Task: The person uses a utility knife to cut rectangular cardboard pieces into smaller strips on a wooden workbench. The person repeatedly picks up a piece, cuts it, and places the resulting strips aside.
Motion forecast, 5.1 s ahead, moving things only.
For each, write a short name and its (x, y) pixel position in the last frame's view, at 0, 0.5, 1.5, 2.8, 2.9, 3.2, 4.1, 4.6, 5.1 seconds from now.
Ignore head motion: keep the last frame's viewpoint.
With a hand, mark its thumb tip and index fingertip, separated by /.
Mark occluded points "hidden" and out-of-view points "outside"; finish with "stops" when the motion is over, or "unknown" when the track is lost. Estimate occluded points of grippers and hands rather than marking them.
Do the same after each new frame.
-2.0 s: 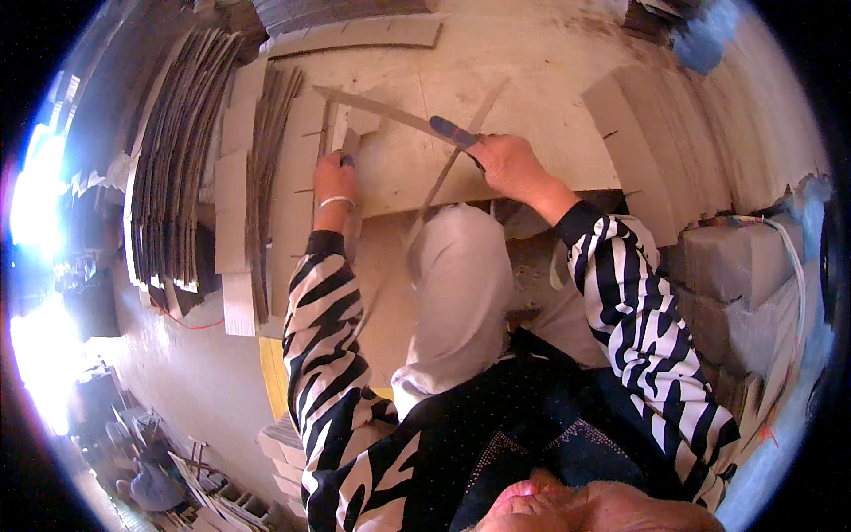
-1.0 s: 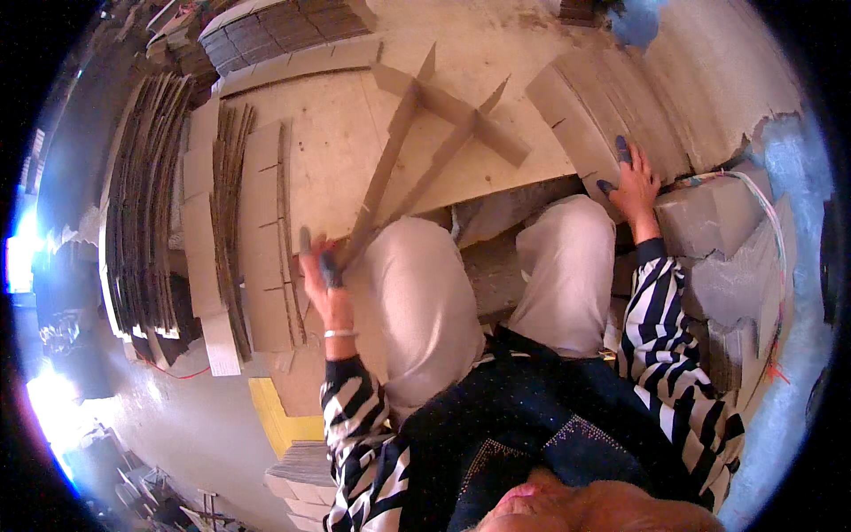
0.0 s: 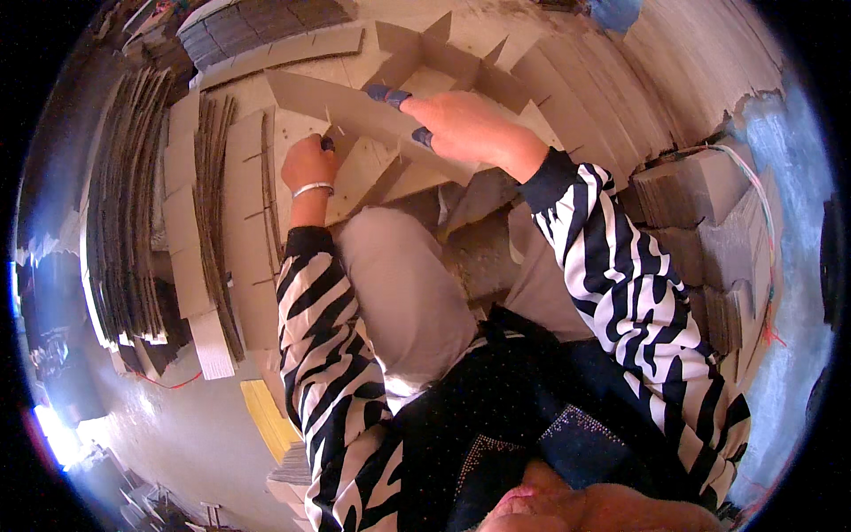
short slotted cardboard strip: (455, 61) (459, 60) (460, 58) (425, 59) (424, 62) (450, 73) (449, 48) (148, 193) (173, 237)
long slotted cardboard strip: (388, 178) (423, 139) (428, 138) (397, 163) (397, 167) (405, 156) hidden hidden hidden
long slotted cardboard strip: (346, 137) (373, 102) (369, 109) (348, 119) (348, 121) (352, 119) hidden hidden hidden
short slotted cardboard strip: (372, 120) (374, 133) (388, 134) (356, 179) (356, 180) (367, 179) hidden hidden hidden
short slotted cardboard strip: hidden hidden hidden (415, 88) (414, 91) (404, 103) hidden hidden hidden
short slotted cardboard strip: hidden hidden hidden hidden hidden hidden hidden (561, 83) (413, 92)
left hand: (325, 149)/(321, 149) (344, 151)/(348, 138) (322, 163)/(324, 142) (320, 142)/(317, 135) (321, 142)/(318, 135) (328, 143)/(323, 135) (398, 145)/(393, 105) (174, 239)/(161, 210) (254, 206)/(232, 191)
right hand: (435, 133)/(413, 113) (444, 162)/(423, 146) (446, 174)/(426, 159) (465, 115)/(463, 98) (468, 119)/(463, 102) (466, 140)/(450, 122) (505, 105)/(510, 94) (607, 138)/(611, 123) (474, 113)/(469, 102)

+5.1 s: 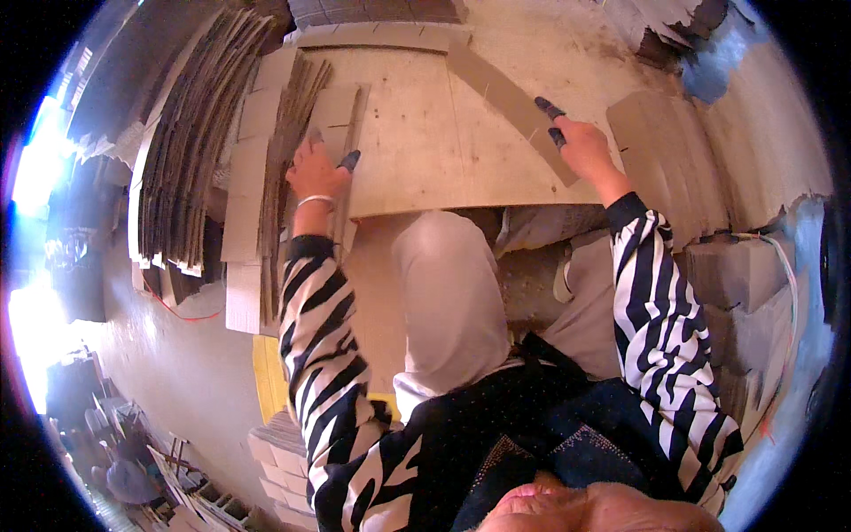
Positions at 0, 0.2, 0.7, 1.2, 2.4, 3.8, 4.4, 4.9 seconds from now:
short slotted cardboard strip: (512, 106) (496, 120) (442, 101) (450, 132) (497, 106) (541, 85) (554, 86) (559, 94)
long slotted cardboard strip: (336, 146) (325, 149) (402, 150) (462, 185) (494, 170) (467, 193) (478, 165) (519, 152)
long slotted cardboard strip: hidden hidden (327, 186) (327, 186) (447, 153) (413, 137) (402, 141) (462, 113)
short slotted cardboard strip: hidden hidden hidden hidden (642, 177) (479, 138) (478, 127) (461, 149)
left hand: (332, 170)/(312, 150) (339, 178)/(325, 170) (400, 168)/(396, 161) (449, 178)/(447, 171) (404, 154)/(403, 143) (397, 148)/(397, 142) (440, 185)/(441, 175) (454, 177)/(457, 162)
right hand: (561, 141)/(559, 130) (547, 170)/(544, 161) (510, 163)/(504, 156) (521, 166)/(510, 152) (538, 159)/(522, 142) (525, 162)/(522, 145) (530, 137)/(515, 120) (517, 205)/(505, 188)

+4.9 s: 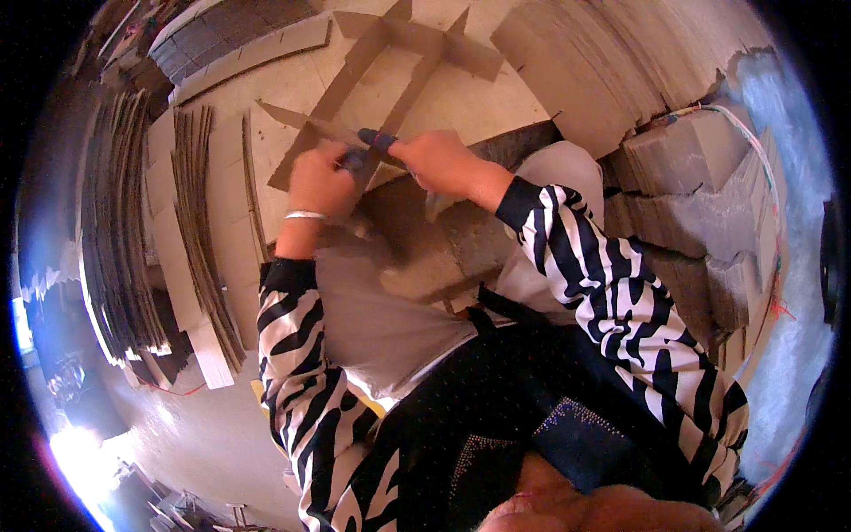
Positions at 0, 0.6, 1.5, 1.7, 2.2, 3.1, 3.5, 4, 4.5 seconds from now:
short slotted cardboard strip: (419, 39) (426, 39) (428, 33) (428, 31) (430, 38) (439, 43) (443, 46) (459, 47) (476, 49)
long slotted cardboard strip: (399, 113) (392, 117) (372, 146) (382, 147) (372, 147) (376, 138) (378, 135) (382, 136) (400, 123)
long slotted cardboard strip: (332, 100) (345, 79) (327, 105) (338, 102) (328, 105) (326, 102) (329, 100) (331, 98) (319, 122)
short slotted cardboard strip: (339, 136) (360, 146) (341, 162) (356, 155) (352, 157) (359, 154) (353, 161) (353, 163) (381, 158)
short slotted cardboard strip: hidden (551, 73) (436, 29) (401, 56) (371, 65) (370, 74) (366, 77) (385, 97) (413, 95)
short slotted cardboard strip: hidden hidden (405, 38) (405, 38) (405, 38) (405, 38) (405, 38) (405, 41) (427, 46)
left hand: (343, 165)/(342, 149) (315, 121)/(304, 97) (312, 120)/(309, 118) (316, 118)/(313, 115) (312, 119)/(309, 116) (317, 116)/(310, 114) (325, 105)/(318, 98) (329, 101)/(324, 89) (381, 103)/(386, 79)
right hand: (418, 166)/(399, 154) (589, 121)/(595, 99) (465, 33)/(470, 27) (451, 64)/(454, 52) (448, 86)/(438, 75) (431, 106)/(419, 93) (442, 107)/(428, 95) (466, 75)/(460, 66) (489, 79)/(491, 70)

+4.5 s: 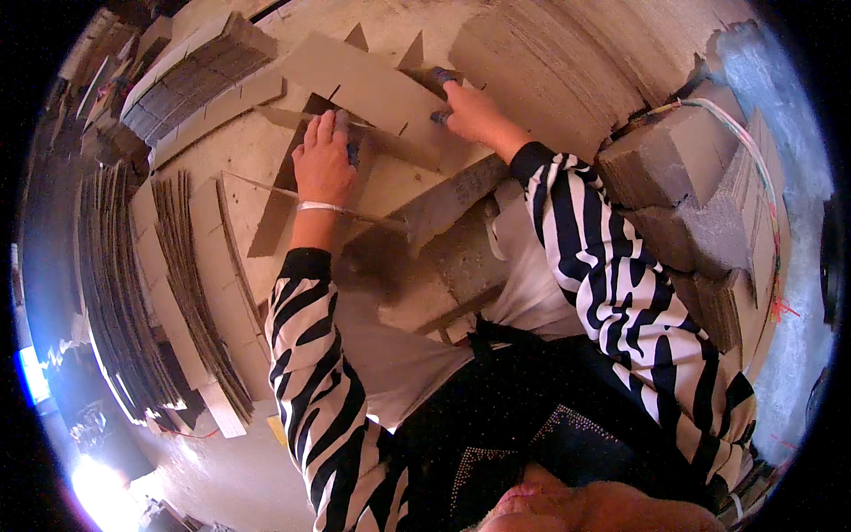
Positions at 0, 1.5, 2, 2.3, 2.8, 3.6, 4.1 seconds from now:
short slotted cardboard strip: (425, 80) (382, 130) (347, 107) (345, 108) (72, 234) (160, 297) (160, 297)
short slotted cardboard strip: (372, 90) (407, 69) (404, 60) (393, 60) (366, 72) (329, 124) (244, 158)
long slotted cardboard strip: hidden (225, 289) (225, 289) (225, 289) (225, 289) (214, 245) (288, 195)
left hand: (339, 157)/(339, 130) (376, 167)/(355, 151) (352, 149)/(342, 136) (346, 157)/(334, 130) (101, 277)/(76, 245) (238, 257)/(225, 257) (280, 208)/(279, 209)
right hand: (445, 109)/(446, 97) (433, 71)/(439, 45) (436, 67)/(444, 51) (437, 74)/(438, 57) (423, 89)/(423, 74) (417, 135)/(402, 124) (357, 161)/(342, 155)

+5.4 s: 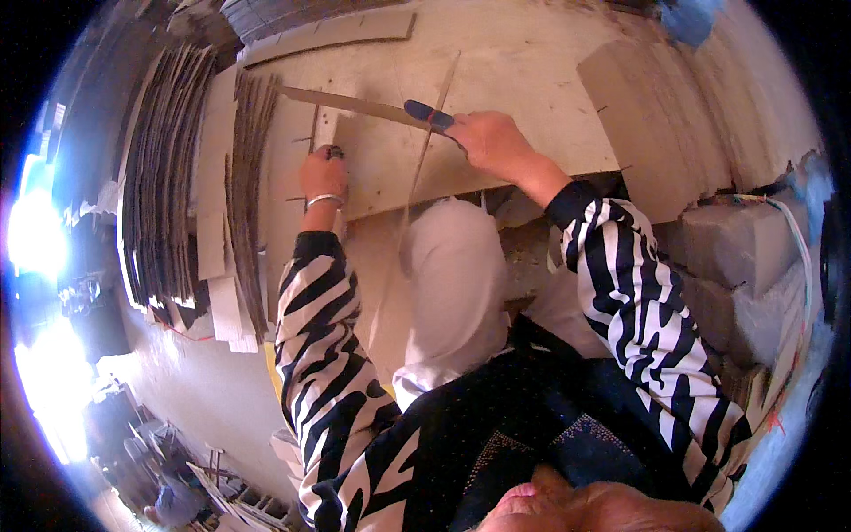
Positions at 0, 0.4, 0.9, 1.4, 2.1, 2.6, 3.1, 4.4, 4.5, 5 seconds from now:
short slotted cardboard strip: (372, 109) (399, 94) (447, 81) (476, 64) (479, 55) (480, 49) (491, 50) (483, 40) (483, 41) (487, 57)
long slotted cardboard strip: (418, 170) (437, 144) (442, 153) (451, 137) (414, 151) (408, 176) (414, 171) (442, 160) (443, 161) (435, 168)
long slotted cardboard strip: (326, 140) (365, 131) (388, 144) (408, 127) (377, 131) (366, 153) (384, 109) (395, 106) (399, 105) (390, 117)
short slotted cardboard strip: hidden hidden (615, 137) (623, 127) (440, 35) (404, 111) (396, 135) (419, 165) (419, 167) (407, 171)
short slotted cardboard strip: hidden hidden hidden hidden (438, 82) (446, 80) (446, 80) (457, 66) (462, 66) (464, 83)
left hand: (331, 159)/(331, 152) (342, 135)/(345, 128) (341, 161)/(338, 142) (363, 202)/(361, 183) (351, 162)/(345, 148) (350, 162)/(352, 155) (365, 151)/(361, 141) (386, 138)/(375, 118) (381, 137)/(370, 119) (373, 134)/(370, 129)
right hand: (467, 139)/(444, 128) (481, 129)/(459, 118) (505, 115)/(494, 97) (660, 174)/(676, 148) (486, 54)/(493, 51) (457, 128)/(447, 110) (445, 157)/(435, 148) (501, 86)/(505, 66) (498, 85)/(503, 65) (525, 109)/(512, 90)

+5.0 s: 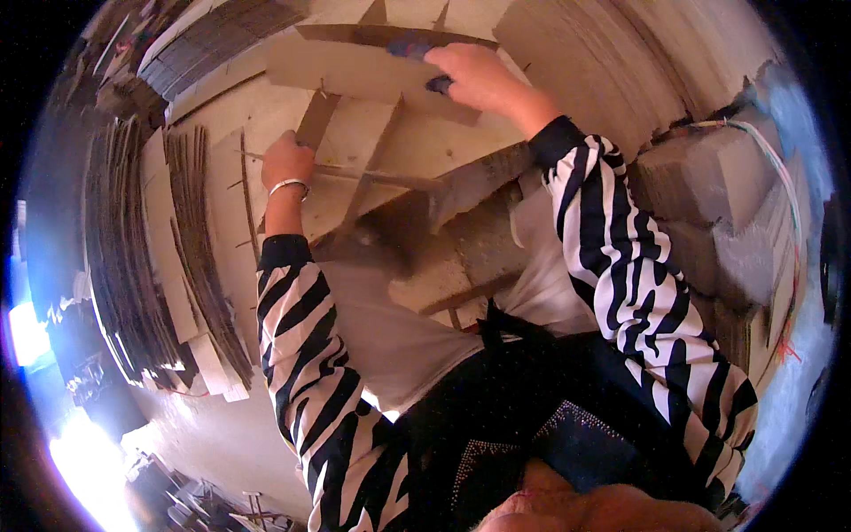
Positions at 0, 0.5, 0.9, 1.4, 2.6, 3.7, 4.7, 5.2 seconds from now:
short slotted cardboard strip: (399, 35) (409, 35) (407, 39) (411, 42) (405, 76) (161, 239) (167, 248) (167, 248)
short slotted cardboard strip: (370, 73) (364, 79) (370, 91) (365, 92) hidden hidden hidden hidden
short slotted cardboard strip: hidden hidden hidden hidden (558, 75) (437, 34) (308, 115) (329, 124)
long slotted cardboard strip: hidden hidden hidden hidden (244, 238) (244, 238) (264, 180) (371, 157)
left hand: (301, 146)/(298, 142) (305, 132)/(301, 127) (313, 136)/(307, 133) (262, 155)/(252, 135) (422, 143)/(396, 108) (199, 279)/(186, 267) (270, 203)/(267, 199) (356, 170)/(359, 165)
right hand: (448, 80)/(429, 63) (442, 100)/(426, 88) (442, 116)/(426, 104) (426, 110)/(411, 100) (422, 92)/(419, 95) (523, 72)/(513, 48) (400, 142)/(389, 136) (409, 139)/(392, 130)

